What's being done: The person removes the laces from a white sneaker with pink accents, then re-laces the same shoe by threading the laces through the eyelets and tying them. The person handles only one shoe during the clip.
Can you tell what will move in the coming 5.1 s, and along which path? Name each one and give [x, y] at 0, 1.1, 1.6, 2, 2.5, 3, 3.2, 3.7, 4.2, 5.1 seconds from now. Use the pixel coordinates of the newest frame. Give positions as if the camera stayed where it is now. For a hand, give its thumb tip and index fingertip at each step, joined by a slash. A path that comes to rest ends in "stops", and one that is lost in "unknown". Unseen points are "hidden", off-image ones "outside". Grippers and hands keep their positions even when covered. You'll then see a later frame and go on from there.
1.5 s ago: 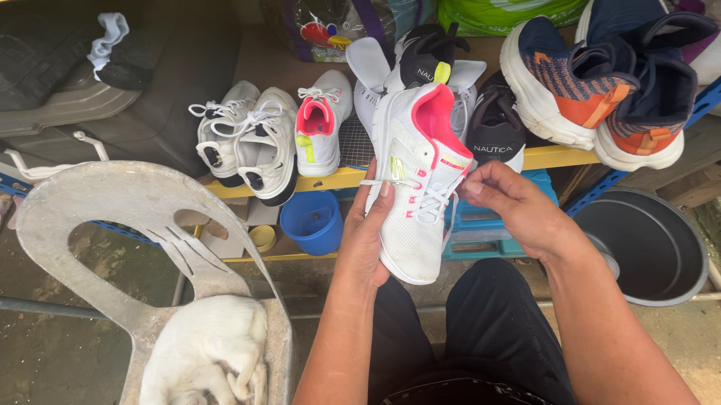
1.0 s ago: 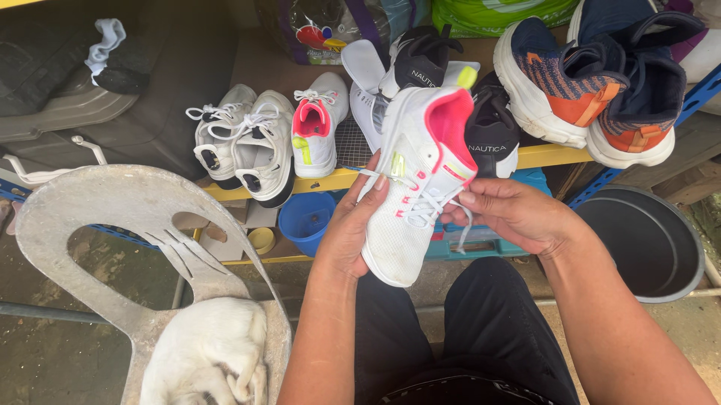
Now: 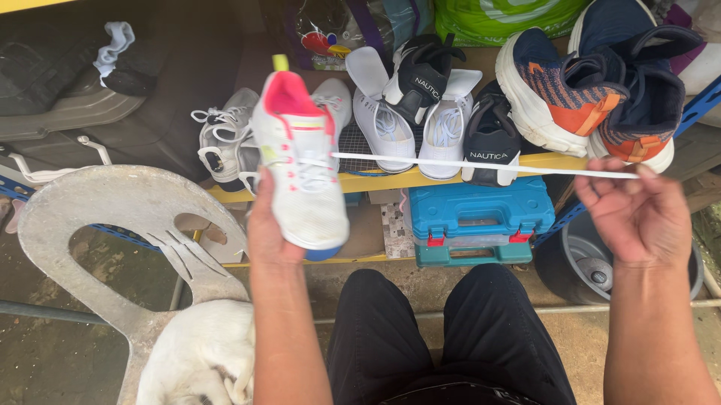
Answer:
white sneaker with pink accents: [299, 160] [436, 180] [430, 188] [432, 193] [424, 183] [418, 183] [414, 184] [444, 218] [434, 256] [399, 185]
white shoelace: [417, 161] [460, 205] [459, 212] [461, 218] [460, 210] [452, 203] [452, 202] [461, 229] [447, 254] [404, 174]
left hand: [264, 168]/[289, 149] [430, 196]/[400, 161] [437, 196]/[406, 166] [440, 199]/[408, 166] [438, 196]/[396, 165] [446, 201]/[388, 162] [446, 210]/[388, 163] [450, 253]/[416, 188] [424, 242]/[428, 229] [362, 229]/[405, 192]
right hand: [644, 173]/[636, 189] [466, 190]/[470, 181] [455, 201]/[459, 194] [459, 203]/[464, 196] [464, 199]/[467, 189] [460, 201]/[460, 183] [458, 203]/[464, 174] [492, 110]/[498, 110] [455, 187]/[443, 169] [482, 170]/[494, 181]

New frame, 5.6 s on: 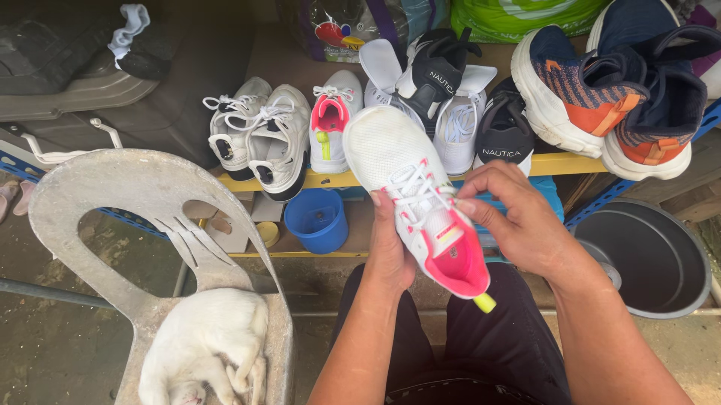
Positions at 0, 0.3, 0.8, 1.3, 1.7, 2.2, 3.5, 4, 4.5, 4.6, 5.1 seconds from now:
white sneaker with pink accents: [415, 200] [409, 204] [405, 205] [451, 218] [489, 157] [502, 165] [444, 161] [439, 157] [325, 144] [312, 150] [364, 153]
white shoelace: [422, 194] [435, 198] [438, 207] [456, 227] [475, 179] [495, 189] [460, 171] [453, 166] [397, 162] [398, 162] [439, 204]
left hand: [371, 194]/[416, 171] [374, 185]/[416, 171] [359, 189]/[410, 174] [406, 181]/[430, 190] [432, 206]/[429, 199] [437, 200]/[446, 186] [410, 188]/[424, 171] [401, 183]/[415, 166] [319, 171]/[323, 155] [306, 172]/[313, 157] [354, 181]/[359, 167]
right hand: [463, 209]/[467, 198] [493, 202]/[503, 192] [500, 214]/[507, 216] [485, 156]/[474, 138] [547, 138]/[541, 118] [575, 145]/[570, 114] [495, 177]/[489, 180] [458, 190]/[450, 189] [541, 173]/[528, 185] [577, 163]/[564, 177] [647, 141]/[624, 164]

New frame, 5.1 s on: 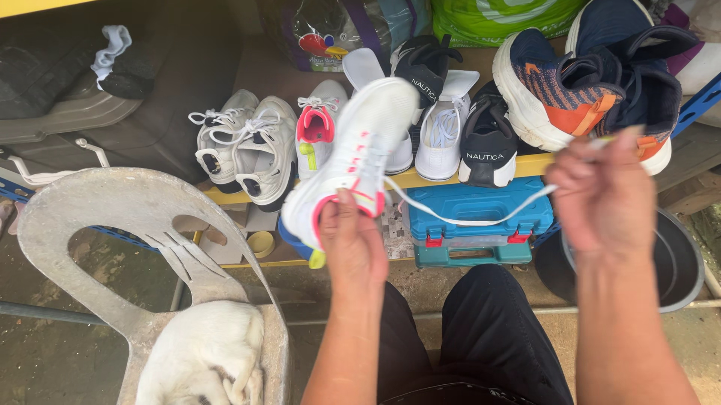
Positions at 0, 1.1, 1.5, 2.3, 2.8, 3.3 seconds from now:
white sneaker with pink accents: [351, 163] [432, 162] [438, 157] [438, 167] [436, 165] [426, 187]
white shoelace: [428, 210] [457, 173] [465, 176] [462, 195] stops
left hand: [342, 192]/[347, 177] [414, 185]/[415, 168] [428, 190]/[424, 170] [427, 198]/[426, 175] [420, 201]/[438, 181] [415, 195]/[450, 197]
right hand: [628, 142]/[608, 165] [440, 206]/[444, 199] [449, 207]/[452, 202] [452, 213]/[453, 211] [458, 211]/[471, 191] [481, 179]/[480, 164]

